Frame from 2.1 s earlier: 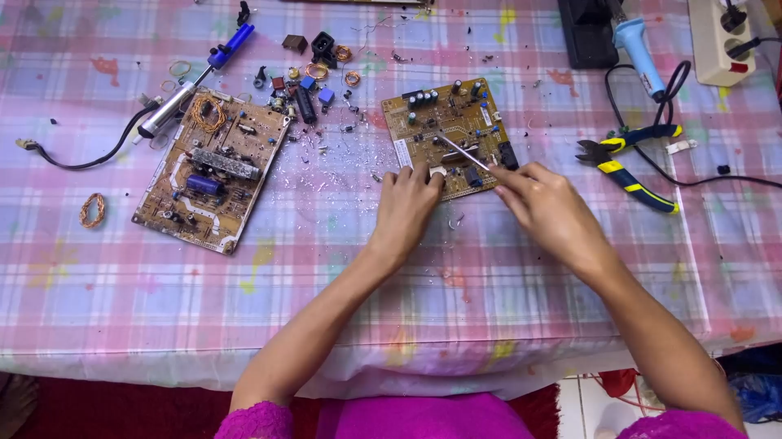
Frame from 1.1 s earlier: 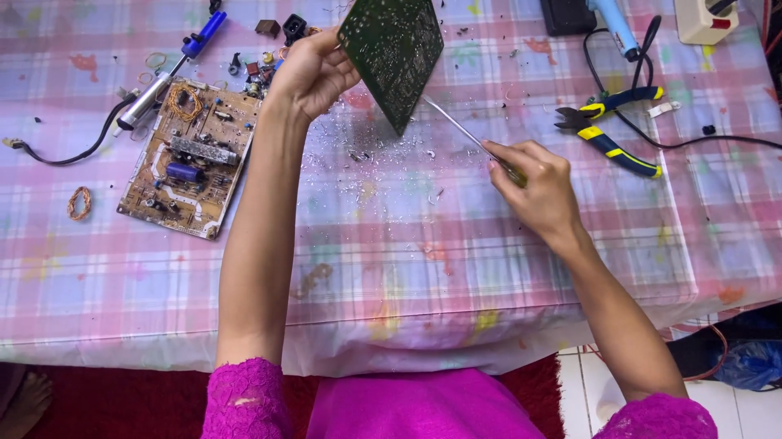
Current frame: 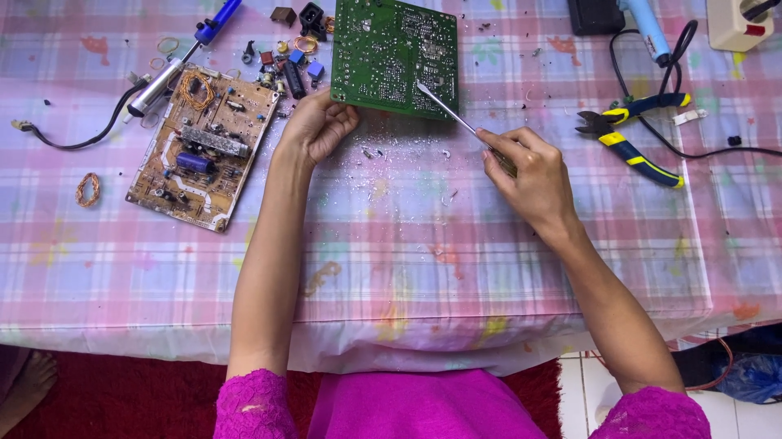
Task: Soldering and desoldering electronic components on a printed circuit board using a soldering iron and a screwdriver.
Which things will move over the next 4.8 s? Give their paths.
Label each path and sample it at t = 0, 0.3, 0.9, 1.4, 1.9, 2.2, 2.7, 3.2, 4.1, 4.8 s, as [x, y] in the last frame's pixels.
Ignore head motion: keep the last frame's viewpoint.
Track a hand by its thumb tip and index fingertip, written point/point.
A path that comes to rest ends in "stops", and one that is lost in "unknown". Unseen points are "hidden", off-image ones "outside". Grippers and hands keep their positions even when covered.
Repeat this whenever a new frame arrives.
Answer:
green and brown circuit board: [395, 59] [401, 49] [414, 22] [405, 56] stops
yellow-handled screwdriver: [473, 132] [490, 125] [556, 116] [496, 99] [495, 105] [459, 107] [328, 84] [334, 73] [361, 84] [362, 85]
light blue soldering iron: [640, 12] [640, 12] [640, 12] [640, 12] [640, 12] [640, 12] [640, 12] outside [532, 79] [532, 79]
left hand: [345, 92]/[348, 87] [326, 53]/[352, 63] [349, 28]/[373, 45] [349, 96]/[348, 100] [363, 96]/[343, 78] [424, 104]/[445, 77] [358, 71]/[337, 57] [342, 70]/[306, 41] [360, 82]/[334, 76] [362, 84]/[336, 80]
right hand: [486, 154]/[476, 138] [503, 147]/[498, 125] [563, 132]/[561, 109] [508, 119]/[505, 102] [509, 125]/[503, 115] [471, 135]/[479, 108] [583, 70]/[615, 57] [650, 2]/outside [562, 67]/[557, 71] [563, 68]/[557, 74]

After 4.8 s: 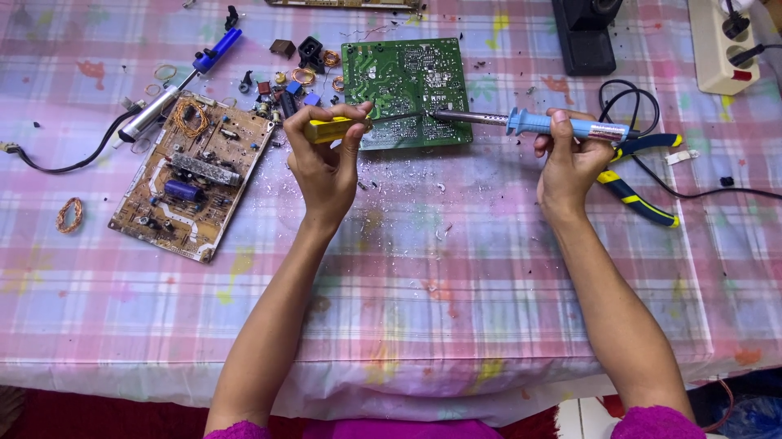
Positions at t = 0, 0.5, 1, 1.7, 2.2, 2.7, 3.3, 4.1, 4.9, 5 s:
yellow-handled screwdriver: [358, 123] [359, 124] [345, 122] [358, 125] [363, 127] [370, 132] [376, 137] [368, 131] stops
left hand: [358, 123]/[332, 118] [361, 125]/[335, 120] [347, 120]/[320, 116] [360, 127]/[334, 120] [364, 130]/[340, 125] [373, 135]/[348, 130] [385, 140]/[351, 136] [372, 131]/[336, 126] [368, 128]/[330, 122] [369, 130]/[330, 124]
right hand: [558, 110]/[552, 115] [558, 110]/[553, 114] [548, 109]/[551, 112] [550, 115]/[545, 115] [555, 110]/[552, 113] [554, 113]/[550, 117] [556, 114]/[551, 118] [556, 108]/[555, 112] [538, 144]/[538, 138] [534, 152]/[535, 147]

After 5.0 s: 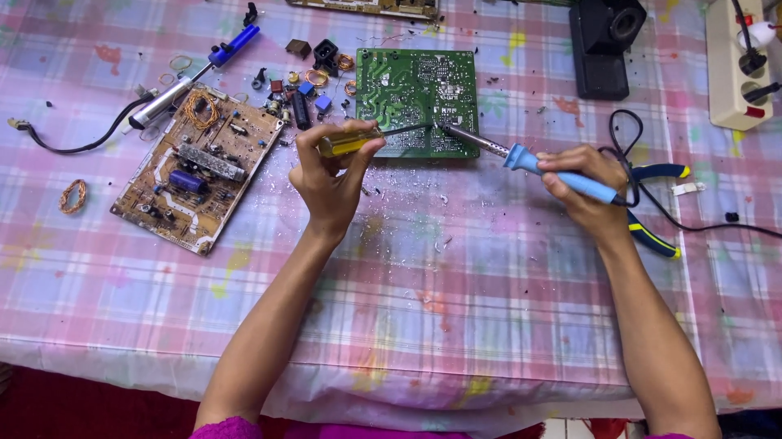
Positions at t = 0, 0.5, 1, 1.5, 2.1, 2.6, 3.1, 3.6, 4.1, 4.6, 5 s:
yellow-handled screwdriver: [371, 137] [374, 140] [388, 147] stops
light blue soldering iron: [528, 160] [519, 175] [533, 156] [531, 156] [517, 169] [516, 172] [540, 116] [543, 123] [542, 124] [544, 126] [540, 130]
left hand: [376, 139]/[338, 130] [380, 143]/[343, 135] [395, 152]/[364, 144] [392, 149]/[360, 141] [394, 153]/[362, 138] stops
right hand: [539, 174]/[541, 168] [528, 193]/[529, 186] [558, 154]/[552, 151] [551, 154]/[547, 150] [526, 186]/[525, 175] [525, 193]/[527, 180] [566, 101]/[566, 106] [573, 107]/[571, 118] [571, 110]/[566, 124] [573, 114]/[563, 123] [563, 124]/[570, 125]

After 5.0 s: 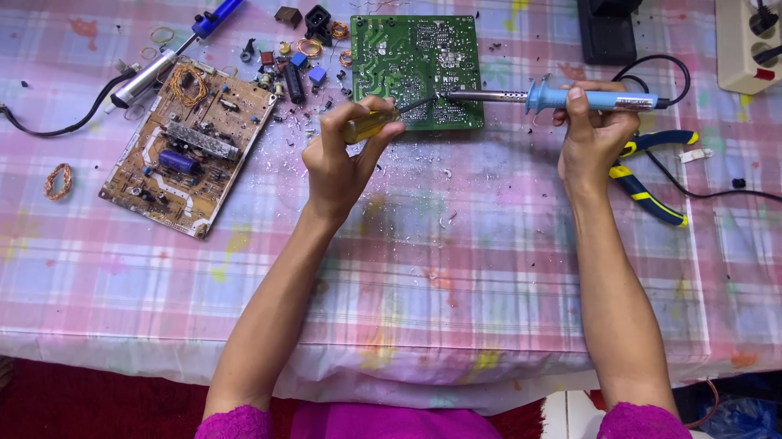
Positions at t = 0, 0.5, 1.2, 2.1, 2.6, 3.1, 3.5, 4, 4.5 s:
green and brown circuit board: [417, 73] [417, 73] [417, 73] [417, 73] [417, 73] [417, 73] [417, 73] [419, 68] [445, 35]
yellow-handled screwdriver: [389, 115] [389, 115] [388, 115] [388, 115] [389, 115] [375, 134] [327, 109] [309, 105] [299, 26]
light blue soldering iron: [549, 96] [550, 94] [552, 95] [552, 96] [550, 96] [549, 97] [560, 95] [592, 88] [626, 76]
left hand: [399, 127]/[364, 109] [398, 126]/[363, 109] [399, 127]/[362, 110] [398, 125]/[363, 108] [399, 127]/[365, 112] [397, 125]/[383, 124] [374, 123]/[378, 128] [368, 122]/[378, 116] [368, 25]/[385, 28]
right hand: [573, 88]/[579, 90] [586, 81]/[582, 88] [586, 82]/[585, 90] [588, 84]/[589, 94] [583, 83]/[575, 91] [578, 87]/[581, 92] [596, 86]/[596, 94] [632, 83]/[619, 91] [671, 83]/[656, 85]

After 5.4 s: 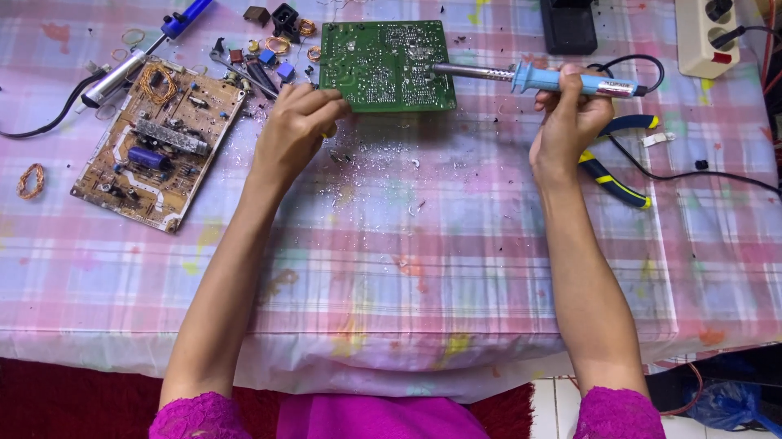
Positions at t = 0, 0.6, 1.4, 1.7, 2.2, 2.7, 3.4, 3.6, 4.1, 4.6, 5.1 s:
light blue soldering iron: [535, 78] [510, 89] [508, 88] [514, 87] [513, 88] [509, 88] stops
left hand: [338, 108]/[348, 106] [335, 124]/[340, 121] [336, 122]/[337, 121] [336, 122]/[338, 125] [335, 123]/[338, 122] [337, 123]/[338, 121] [338, 122]/[338, 123] [335, 123]/[340, 121] [335, 123]/[339, 121] [336, 122]/[338, 121] [296, 101]/[299, 96]
right hand: [569, 71]/[566, 76] [543, 73]/[543, 86] [541, 72]/[538, 87] [547, 72]/[548, 84] [547, 74]/[546, 83] [542, 73]/[544, 85] [544, 72]/[546, 83] [542, 73]/[546, 85] [542, 72]/[544, 85] [543, 72]/[546, 84] [535, 67]/[536, 82]

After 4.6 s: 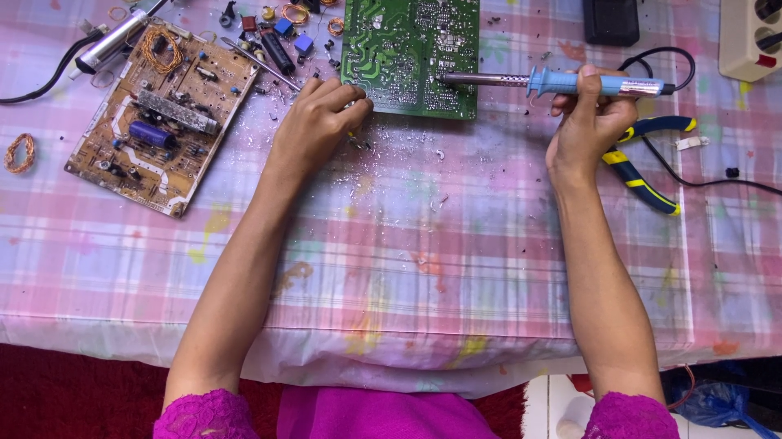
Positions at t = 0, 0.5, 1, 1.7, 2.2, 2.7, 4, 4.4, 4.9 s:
yellow-handled screwdriver: [295, 87] [291, 67] [322, 51] [357, 76] [357, 77] [357, 79] [345, 71] [345, 72] [351, 73]
light blue soldering iron: [550, 82] [549, 80] [547, 85] [552, 88] [549, 87] [546, 76] [535, 33] [526, 25] [497, 17]
left hand: [358, 106]/[361, 106] [321, 83]/[327, 79] [316, 30]/[301, 22] [359, 75]/[336, 62] [359, 76]/[335, 67] [362, 76]/[338, 66] stops
right hand: [591, 66]/[590, 79] [587, 61]/[583, 77] [576, 74]/[582, 79] [594, 74]/[594, 89] [591, 73]/[589, 85] [581, 52]/[583, 73] outside/[573, 14] outside/[554, 7] outside/[504, 1]

